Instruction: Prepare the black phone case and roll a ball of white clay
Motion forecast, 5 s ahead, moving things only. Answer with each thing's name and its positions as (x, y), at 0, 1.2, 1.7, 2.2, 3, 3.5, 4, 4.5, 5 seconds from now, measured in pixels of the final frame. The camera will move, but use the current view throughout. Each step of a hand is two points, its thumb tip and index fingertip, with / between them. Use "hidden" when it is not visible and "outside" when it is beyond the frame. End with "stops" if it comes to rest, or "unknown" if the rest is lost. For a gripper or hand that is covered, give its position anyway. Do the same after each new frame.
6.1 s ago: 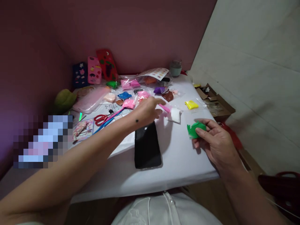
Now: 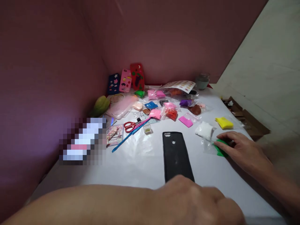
bag of yellow clay: (225, 123) (233, 116) (228, 110) (217, 121) (216, 123) (224, 120) (227, 119) (234, 117) (243, 115)
right hand: (215, 140)/(218, 141) (227, 118)/(228, 113) (225, 111)/(230, 107) (214, 120)/(216, 115) (215, 122)/(216, 118) (223, 121)/(227, 117) (229, 119)/(234, 120) (240, 114)/(239, 115) (250, 112)/(247, 111)

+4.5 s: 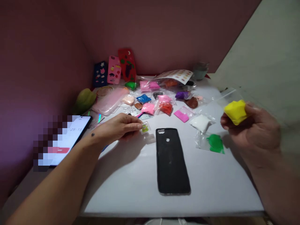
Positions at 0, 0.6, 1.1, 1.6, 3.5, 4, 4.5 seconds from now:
bag of yellow clay: (235, 111) (244, 109) (232, 108) (234, 106) (210, 118) stops
small clear box with yellow-green contents: (145, 128) (144, 128) (144, 128) (140, 125) stops
printed paper leaflet: (176, 76) (176, 76) (176, 76) (176, 76) hidden (165, 73) (167, 74)
right hand: (243, 108)/(240, 109) (252, 105)/(249, 103) (236, 108)/(244, 105) (232, 109)/(238, 104) unknown

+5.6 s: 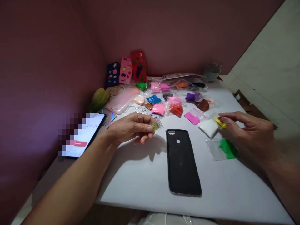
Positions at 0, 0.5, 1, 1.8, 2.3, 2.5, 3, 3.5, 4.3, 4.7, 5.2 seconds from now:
left hand: (156, 130)/(155, 132) (157, 132)/(153, 137) (156, 132)/(153, 137) (156, 132)/(152, 136) (156, 132)/(151, 136) (157, 132)/(151, 136) (157, 131)/(150, 136) (157, 132)/(152, 135) (158, 131)/(150, 135) (154, 129)/(146, 133) (153, 128)/(145, 132)
right hand: (223, 120)/(220, 118) (226, 118)/(223, 116) (236, 114)/(234, 110) (224, 119)/(224, 117) (223, 119)/(224, 117) (224, 118)/(224, 116) (224, 118)/(224, 116) (224, 118)/(225, 116) (227, 116)/(225, 114) (227, 114)/(226, 113) (220, 119)/(222, 113)

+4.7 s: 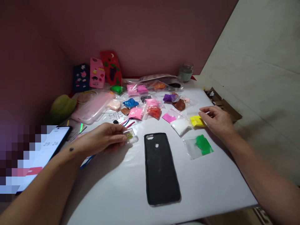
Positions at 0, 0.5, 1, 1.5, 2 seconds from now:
right hand: (200, 113)/(200, 111) (194, 118)/(196, 112) stops

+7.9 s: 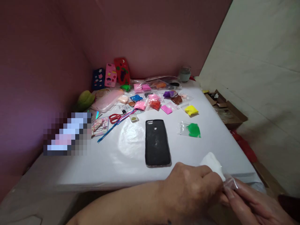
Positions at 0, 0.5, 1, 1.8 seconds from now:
bag of white clay: (214, 166) (219, 169) (210, 164) (203, 166)
left hand: (222, 193)/(215, 196) (220, 203)/(222, 206) (201, 177)/(202, 181) (190, 163)/(197, 162)

